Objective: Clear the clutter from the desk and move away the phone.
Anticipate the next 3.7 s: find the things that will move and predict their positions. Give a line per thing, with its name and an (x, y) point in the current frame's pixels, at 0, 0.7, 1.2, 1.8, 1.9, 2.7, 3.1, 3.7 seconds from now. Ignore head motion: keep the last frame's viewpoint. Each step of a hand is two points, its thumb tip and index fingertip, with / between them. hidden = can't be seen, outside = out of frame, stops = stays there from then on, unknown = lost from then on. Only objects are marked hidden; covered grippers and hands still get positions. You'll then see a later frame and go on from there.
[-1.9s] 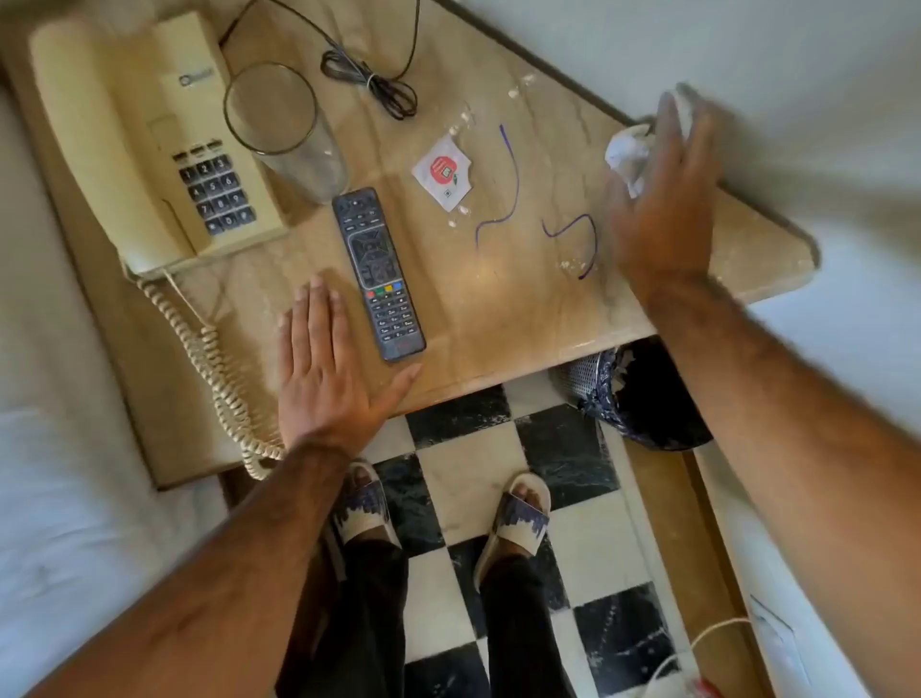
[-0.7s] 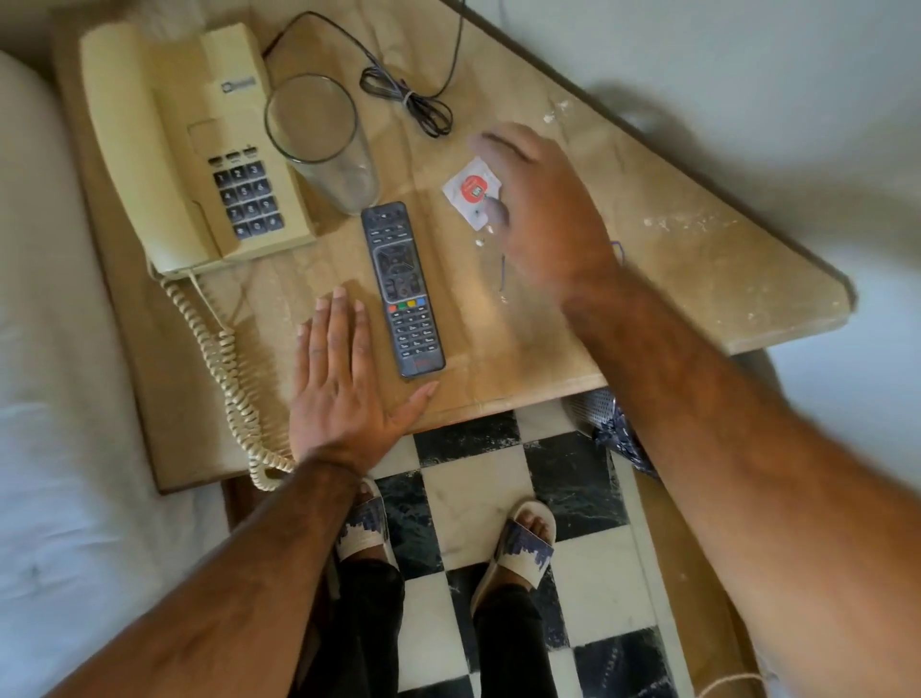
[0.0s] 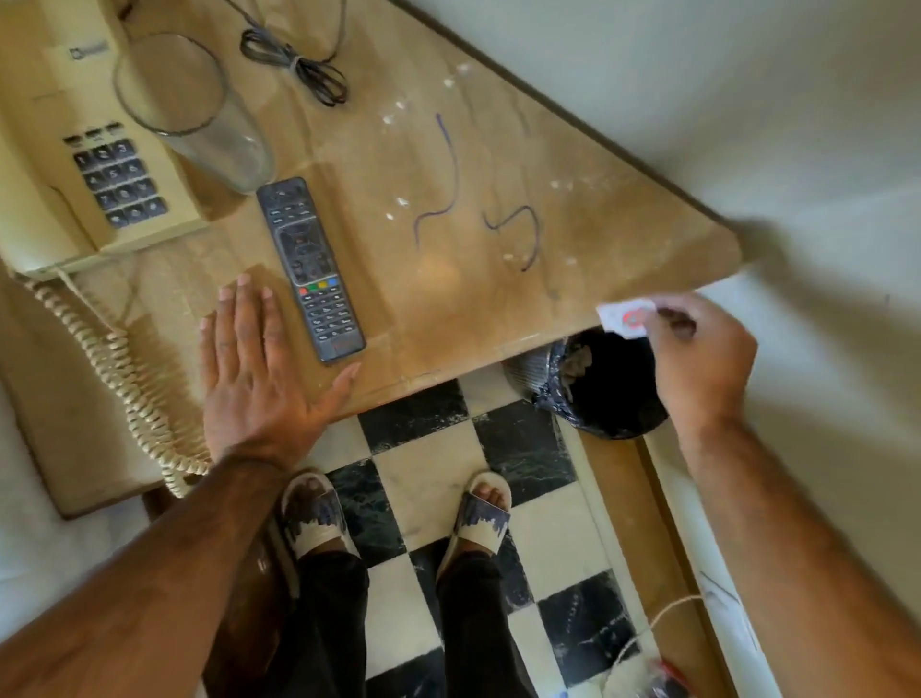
black remote control: (311, 269) (311, 269) (311, 269) (288, 265) (237, 280) outside stops
clear drinking glass: (196, 115) (196, 115) (196, 115) (196, 115) (196, 115) (196, 115) (204, 96) outside
left hand: (351, 361)/(253, 288) (360, 365)/(260, 290) (336, 348)/(254, 288) (326, 305)/(260, 263) (273, 328)/(202, 287) (42, 262)/outside (248, 124)/(153, 103) outside
right hand: (645, 313)/(643, 302) (390, 252)/(409, 187) (348, 232)/(366, 166) (360, 223)/(364, 162) stops

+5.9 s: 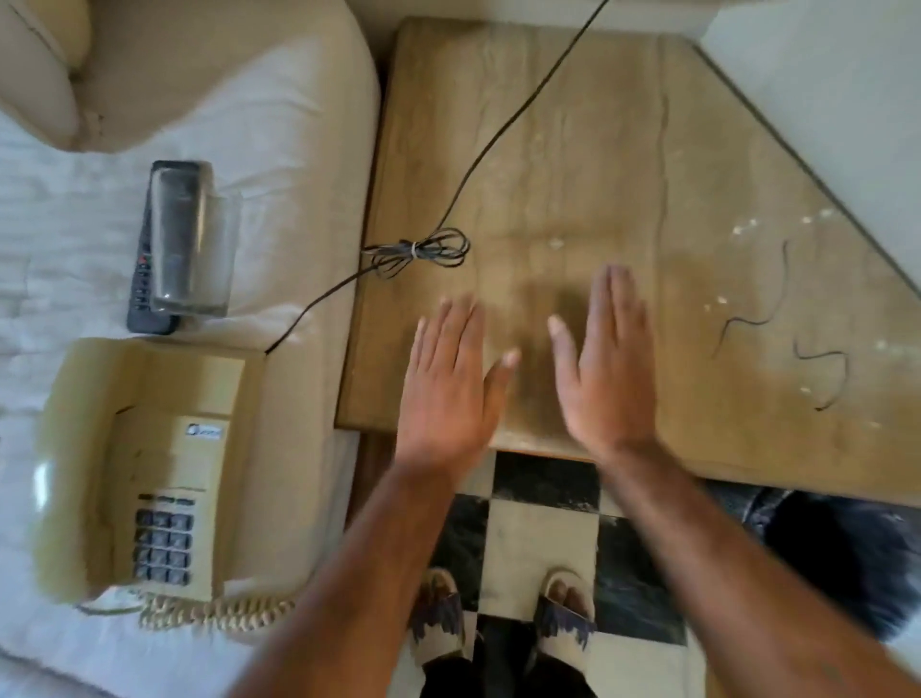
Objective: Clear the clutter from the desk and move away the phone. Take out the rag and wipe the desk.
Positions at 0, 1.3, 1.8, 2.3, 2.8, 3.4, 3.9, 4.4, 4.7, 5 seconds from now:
green cleaning rag: hidden hidden hidden (512, 462) (557, 452) (599, 285) (599, 285) (599, 285) (586, 265) (601, 347)
left hand: (501, 351)/(467, 304) (524, 275)/(479, 214) (528, 274)/(481, 211) (527, 270)/(476, 211) (523, 275)/(479, 216) (522, 277)/(479, 216) unknown
right hand: (553, 322)/(602, 272) (515, 509)/(509, 511) (534, 447)/(533, 455) (535, 441)/(531, 442) (579, 466)/(552, 414) (666, 288)/(753, 225) unknown

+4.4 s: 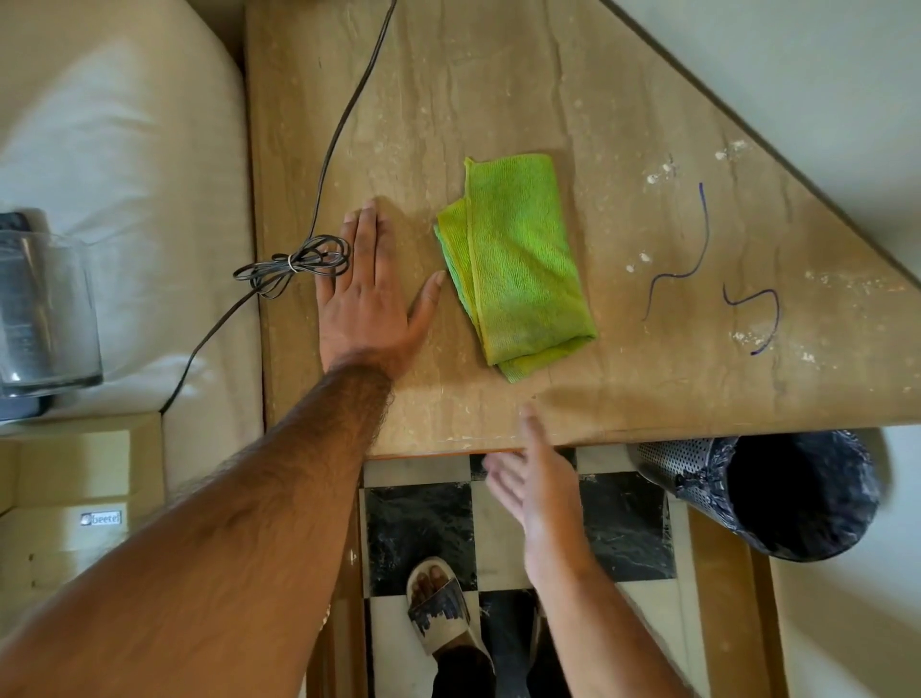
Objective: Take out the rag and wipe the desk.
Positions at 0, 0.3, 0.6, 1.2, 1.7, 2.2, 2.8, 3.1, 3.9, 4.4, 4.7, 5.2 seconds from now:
green cleaning rag: (517, 265) (497, 246) (533, 327) (668, 183) (713, 169) (672, 319) (694, 327) (870, 292) (732, 352) (769, 298) outside (559, 98)
right hand: (529, 404)/(505, 417) (470, 254)/(514, 190) (501, 368)/(527, 290) (636, 198)/(678, 135) (680, 182)/(730, 124) (643, 336)/(682, 279) (683, 367)/(694, 298) (829, 289)/(900, 260) (704, 397)/(730, 337) (756, 356)/(766, 293) (885, 354)/outside (506, 145)/(524, 85)

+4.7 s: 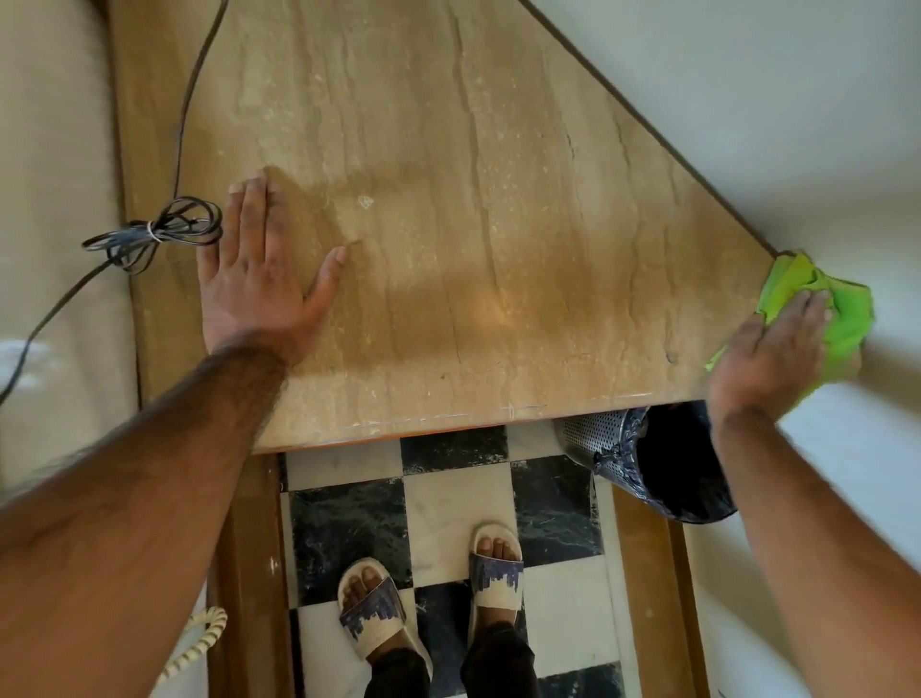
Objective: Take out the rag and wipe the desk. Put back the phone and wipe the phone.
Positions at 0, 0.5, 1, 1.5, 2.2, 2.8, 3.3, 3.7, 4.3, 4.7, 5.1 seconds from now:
beige corded telephone: outside outside outside outside outside outside (213, 40) (228, 73) (216, 29) stops
green cleaning rag: (809, 317) (462, 75) (491, 26) (591, 212) (594, 238) (594, 238) (594, 238) (594, 238) (593, 217) (457, 157) (206, 123)
left hand: (332, 246)/(260, 182) (333, 246)/(261, 181) (332, 249)/(261, 182) (332, 246)/(259, 182) outside outside (138, 22)/(181, 65) (163, 66)/(188, 113) (589, 243)/(539, 222) (459, 141)/(453, 162) (115, 101)/(95, 77)
right hand: (757, 324)/(809, 300) (405, 116)/(422, 55) (451, 71)/(461, 9) (546, 243)/(568, 191) outside/(15, 546) (175, 426)/(185, 402) (343, 83)/(363, 76) (329, 101)/(347, 84) (597, 235)/(604, 225) (456, 148)/(454, 89) (269, 96)/(260, 64)

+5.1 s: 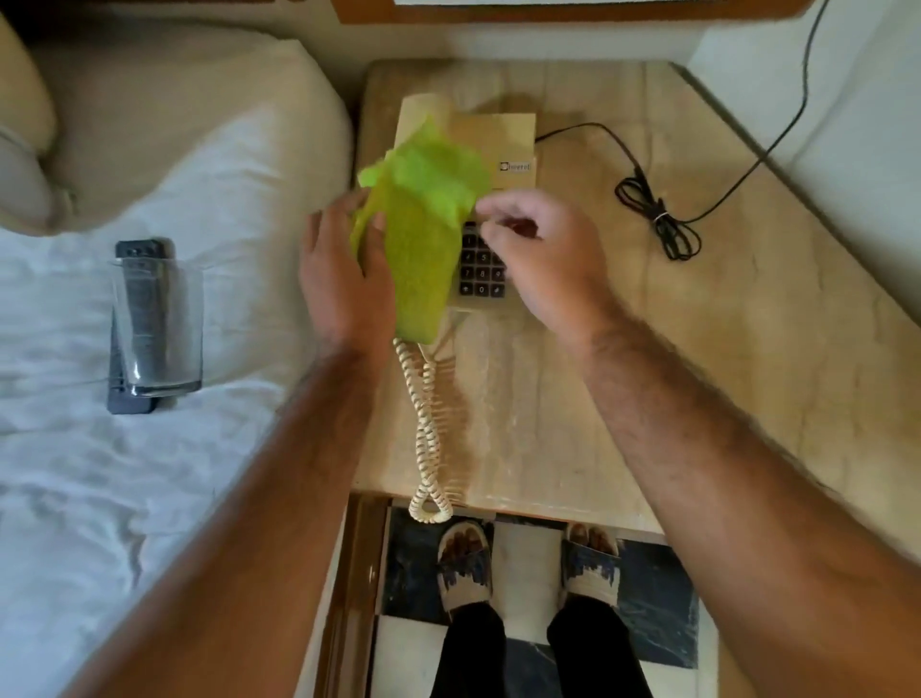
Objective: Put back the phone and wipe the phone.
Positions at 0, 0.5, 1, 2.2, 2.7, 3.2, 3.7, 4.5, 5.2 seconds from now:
green cleaning rag: (420, 223) (427, 196) (436, 78) (504, 258) (510, 136) (391, 230) (435, 81) (506, 117) (403, 262)
left hand: (372, 221)/(359, 198) (454, 261)/(434, 204) (430, 112)/(420, 72) (486, 326)/(493, 278) (497, 199)/(492, 151) (396, 295)/(390, 251) (434, 111)/(427, 71) (499, 159)/(496, 100) (413, 324)/(408, 289)
right hand: (485, 224)/(482, 195) (477, 311)/(533, 176) (479, 306)/(531, 174) (488, 303)/(524, 188) (488, 307)/(534, 186) (478, 307)/(534, 174) (482, 308)/(534, 175) (489, 300)/(533, 181) (480, 305)/(537, 175)

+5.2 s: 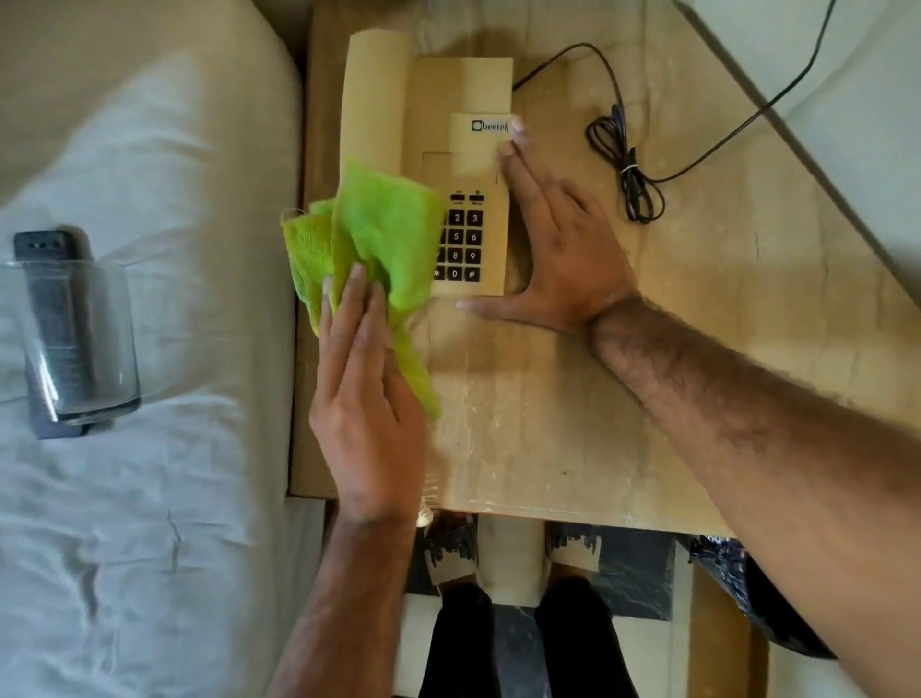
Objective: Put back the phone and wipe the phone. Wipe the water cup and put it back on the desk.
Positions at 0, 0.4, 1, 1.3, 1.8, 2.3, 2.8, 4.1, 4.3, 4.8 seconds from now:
clear drinking glass: (75, 341) (75, 341) (75, 341) (75, 341) (77, 322) (355, 370) (602, 368) (586, 410) (609, 355) (587, 378)
green cleaning rag: (366, 256) (397, 2) (475, 279) (465, 319) (463, 355) (463, 355) (466, 321) (559, 390) (591, 436) (539, 344)
left hand: (380, 330)/(373, 289) (369, 36)/(384, 1) (453, 359)/(464, 309) (479, 383)/(468, 325) (109, 326)/outside (406, 383)/(309, 331) (501, 390)/(454, 334) (526, 315)/(574, 341) (571, 374)/(594, 385) (570, 377)/(555, 306)
right hand: (458, 299)/(519, 144) (459, 301)/(516, 146) (470, 283)/(518, 159) (551, 348)/(605, 274) (553, 347)/(606, 273) (529, 352)/(523, 330) (623, 309)/(597, 303) (596, 341)/(554, 336) (631, 288)/(602, 324) (599, 297)/(552, 323)

